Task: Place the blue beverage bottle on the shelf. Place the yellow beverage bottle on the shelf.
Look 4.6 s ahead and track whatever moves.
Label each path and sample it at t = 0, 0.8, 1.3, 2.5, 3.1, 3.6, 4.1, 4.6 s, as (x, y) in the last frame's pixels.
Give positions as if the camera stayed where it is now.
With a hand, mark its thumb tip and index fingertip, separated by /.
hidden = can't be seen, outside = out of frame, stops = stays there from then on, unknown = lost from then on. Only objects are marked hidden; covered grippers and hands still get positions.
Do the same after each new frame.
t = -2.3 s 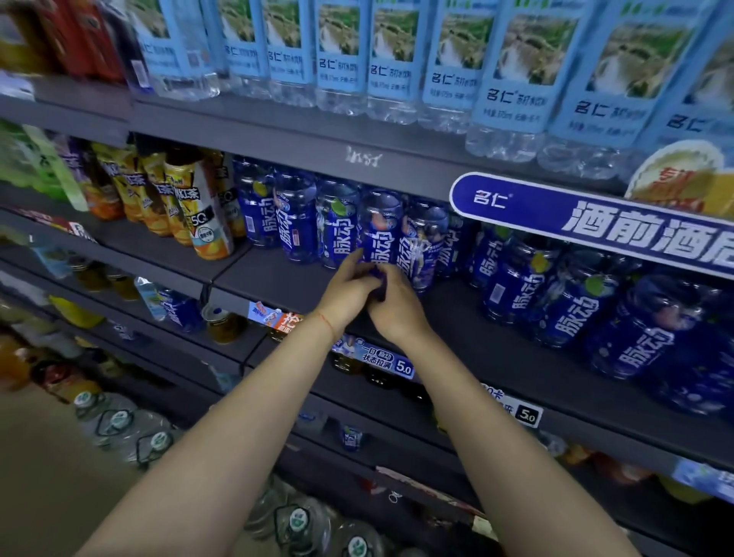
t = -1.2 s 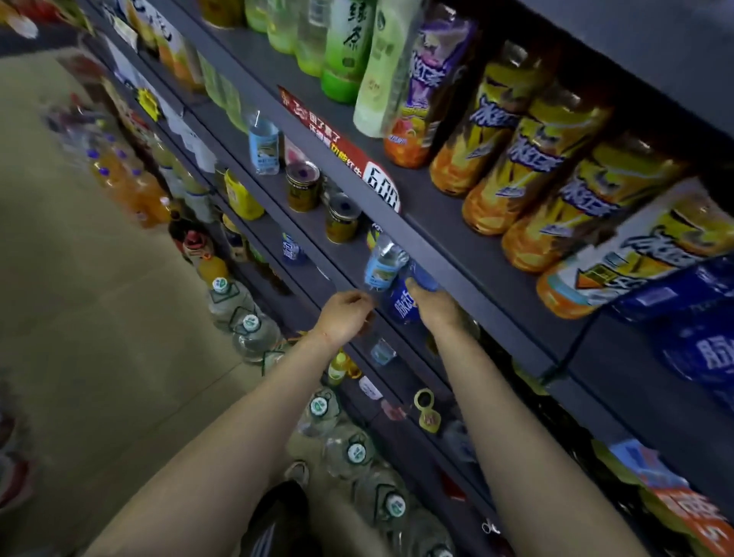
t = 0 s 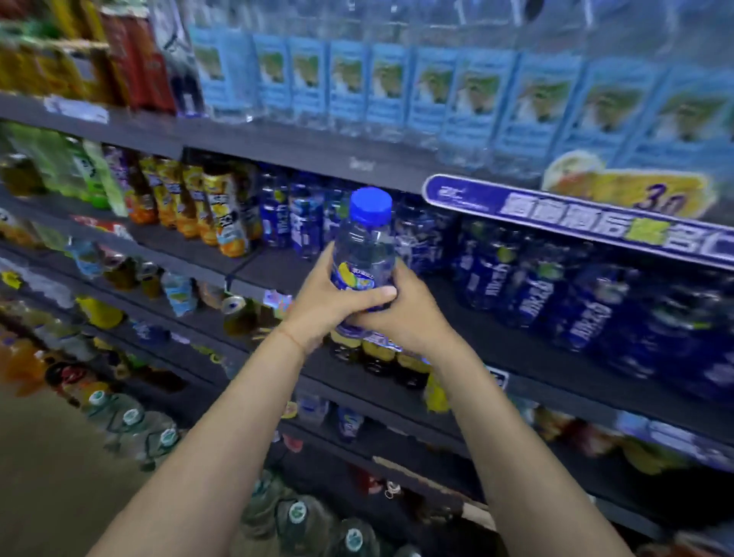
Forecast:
blue Mizone beverage bottle: (365, 258) (453, 258) stops
yellow beverage bottle: (436, 392) (436, 392) (436, 392) (374, 442) (577, 287) outside outside outside
left hand: (392, 296)/(369, 250) (460, 272)/(450, 259) (440, 306)/(444, 297) (396, 442)/(388, 431) (727, 351)/(678, 267) outside outside outside
right hand: (350, 317)/(361, 269) (445, 287)/(471, 268) (465, 323)/(452, 326) (401, 396)/(392, 434) (598, 374)/(629, 306) outside outside outside

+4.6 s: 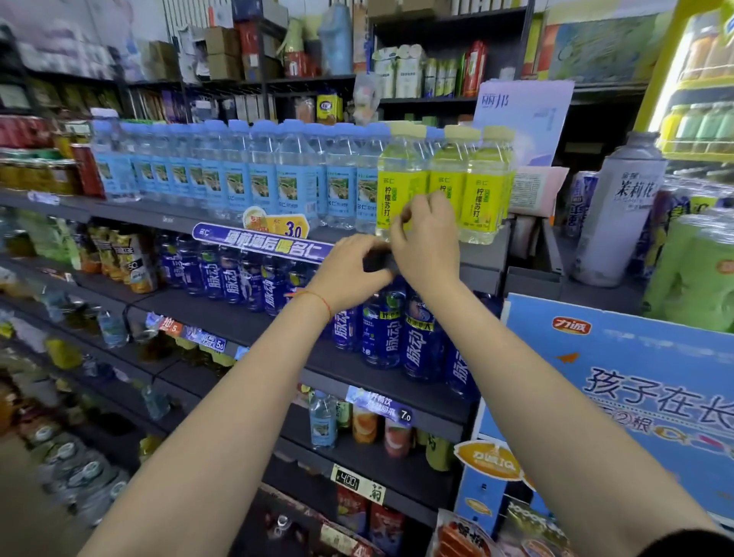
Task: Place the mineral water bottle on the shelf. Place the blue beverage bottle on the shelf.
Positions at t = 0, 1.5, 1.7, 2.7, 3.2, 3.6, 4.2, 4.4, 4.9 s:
mineral water bottle with light blue label: (323, 419) (256, 424) (234, 366) (327, 184) (308, 198) (308, 198) hidden hidden hidden
left hand: (389, 270)/(389, 255) (269, 426)/(255, 418) (257, 366)/(235, 354) (303, 233)/(290, 189) (277, 237)/(283, 235) (274, 371)/(278, 386) (130, 452)/(134, 458) (108, 452)/(109, 458) (169, 449)/(168, 452)
right hand: (401, 219)/(409, 223) (249, 406)/(267, 420) (216, 390)/(241, 366) (314, 204)/(346, 199) (303, 214)/(307, 231) (292, 354)/(294, 372) (170, 456)/(163, 464) (141, 469)/(138, 476) (205, 453)/(218, 451)

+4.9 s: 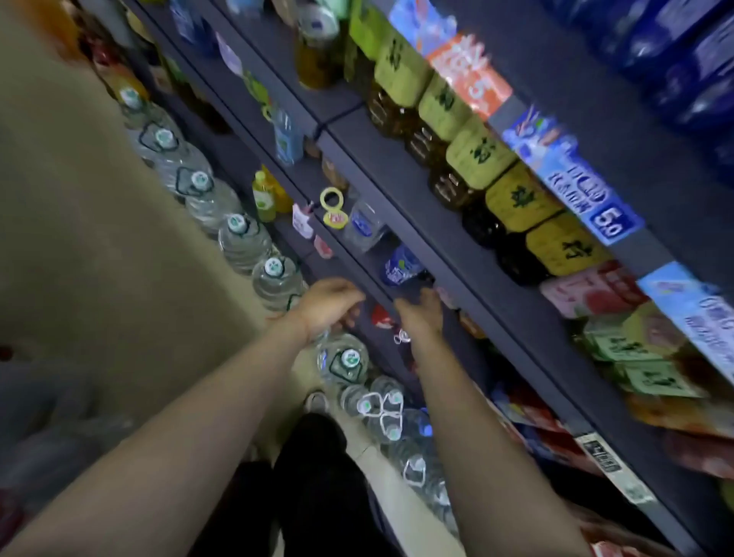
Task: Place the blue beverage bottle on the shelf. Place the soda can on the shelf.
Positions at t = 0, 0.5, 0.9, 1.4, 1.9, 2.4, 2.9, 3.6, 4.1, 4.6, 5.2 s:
blue Mizone beverage bottle: (403, 264) (392, 267) (350, 293) (458, 62) outside outside outside stops
gold soda can: (318, 48) (318, 48) (318, 48) (318, 48) (318, 48) (318, 48) (318, 48) (282, 45) outside hidden hidden
left hand: (362, 296)/(363, 302) (362, 277)/(363, 280) (354, 320)/(341, 275) (482, 151)/(458, 39) outside outside outside outside outside unknown
right hand: (396, 303)/(406, 300) (390, 245)/(390, 269) (351, 265)/(364, 283) (400, 172)/(456, 106) outside outside (274, 18)/(273, 27) outside/(316, 35) outside unknown

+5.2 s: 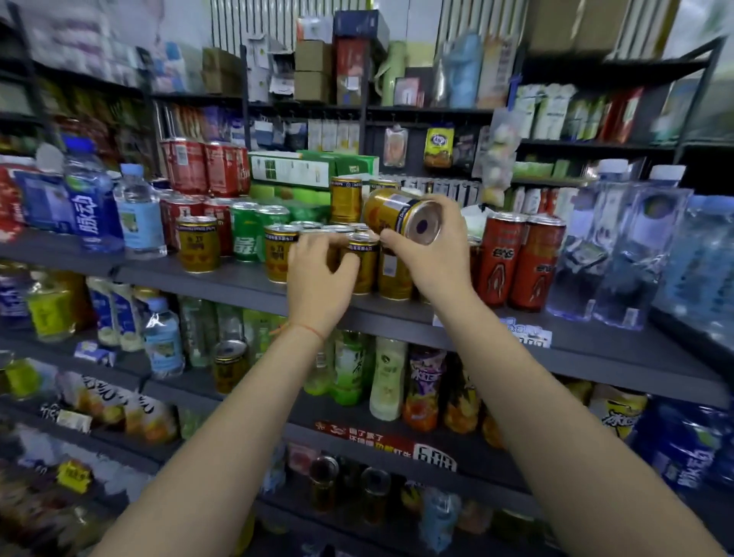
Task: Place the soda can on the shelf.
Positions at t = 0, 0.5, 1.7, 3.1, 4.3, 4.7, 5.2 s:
gold soda can: (401, 216) (328, 191) (303, 200) stops
gold soda can: (198, 243) (198, 243) (198, 243) (355, 190) (355, 201) stops
gold soda can: (231, 365) (231, 365) (231, 365) (231, 365) (231, 365) (228, 365) (161, 316)
left hand: (349, 253)/(347, 242) (324, 270)/(315, 227) (310, 265)/(289, 218) (293, 223)/(292, 213) (186, 316)/(190, 327) (188, 363)/(196, 357) (166, 329)/(153, 300)
right hand: (383, 228)/(420, 198) (310, 181)/(341, 161) (285, 178)/(307, 154) (338, 182)/(372, 169) (203, 313)/(204, 325) (208, 361)/(242, 338) (128, 321)/(150, 290)

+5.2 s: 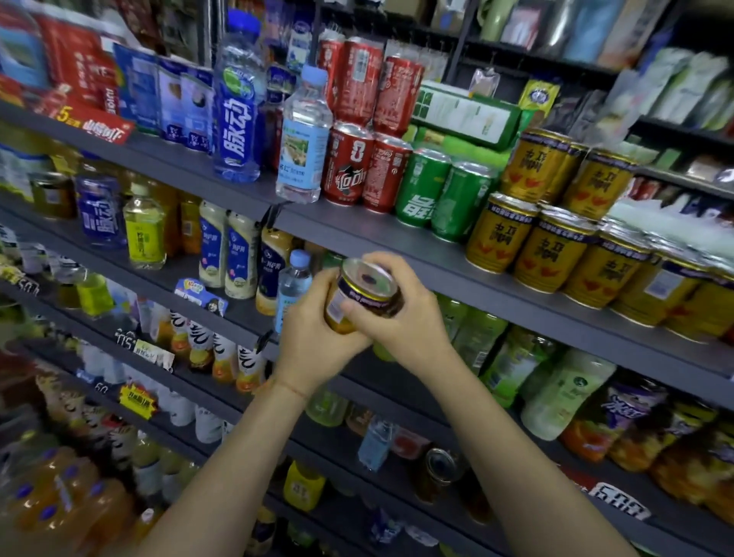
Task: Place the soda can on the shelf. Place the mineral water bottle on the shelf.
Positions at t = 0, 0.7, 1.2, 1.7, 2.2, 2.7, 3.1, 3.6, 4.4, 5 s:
gold soda can: (361, 296) (610, 153) (581, 180) stops
mineral water bottle with light blue label: (304, 139) (304, 139) (304, 139) (304, 139) (305, 137) (299, 136) (336, 158) (669, 370) outside outside
left hand: (381, 321)/(357, 275) (570, 251)/(508, 182) (564, 255)/(512, 187) (452, 216)/(439, 193) (309, 181)/(267, 142) (314, 162)/(293, 148) (297, 127)/(351, 139) outside outside outside
right hand: (341, 303)/(361, 263) (583, 158)/(636, 138) (569, 171)/(623, 160) (549, 141)/(545, 140) (316, 186)/(324, 166) (302, 192)/(315, 145) (353, 205)/(342, 188) outside outside outside

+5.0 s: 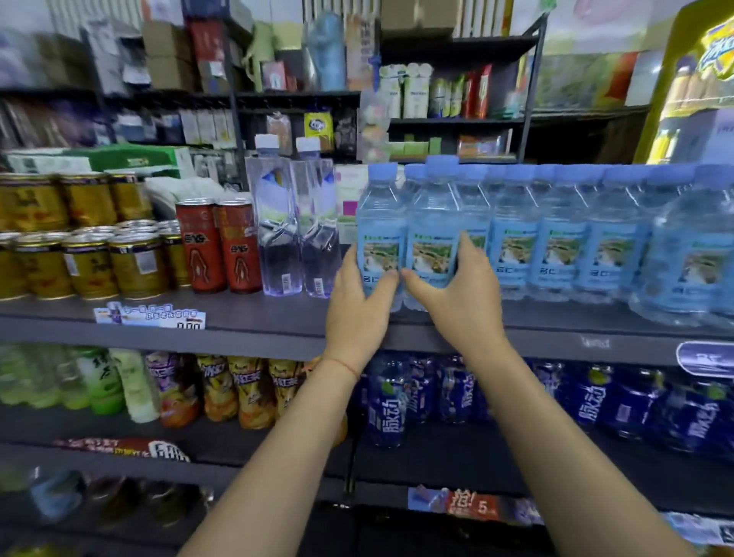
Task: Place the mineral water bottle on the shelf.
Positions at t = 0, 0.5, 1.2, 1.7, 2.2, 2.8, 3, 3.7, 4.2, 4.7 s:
mineral water bottle with light blue label: (381, 239) (358, 237) (366, 234) stops
mineral water bottle with light blue label: hidden hidden hidden (153, 545) (209, 505) (180, 540) outside (272, 344) (494, 238) (496, 247)
left hand: (395, 265)/(379, 242) (388, 267)/(360, 248) (300, 315)/(291, 287) outside outside outside outside (233, 334)/(276, 319) (427, 326)/(369, 277) (418, 332)/(375, 280)
right hand: (400, 263)/(454, 224) (408, 265)/(458, 224) (403, 290)/(410, 264) (183, 556)/outside (206, 523)/(231, 487) (181, 527)/(189, 534) outside (260, 411)/(277, 358) (488, 270)/(493, 267) (500, 288)/(507, 262)

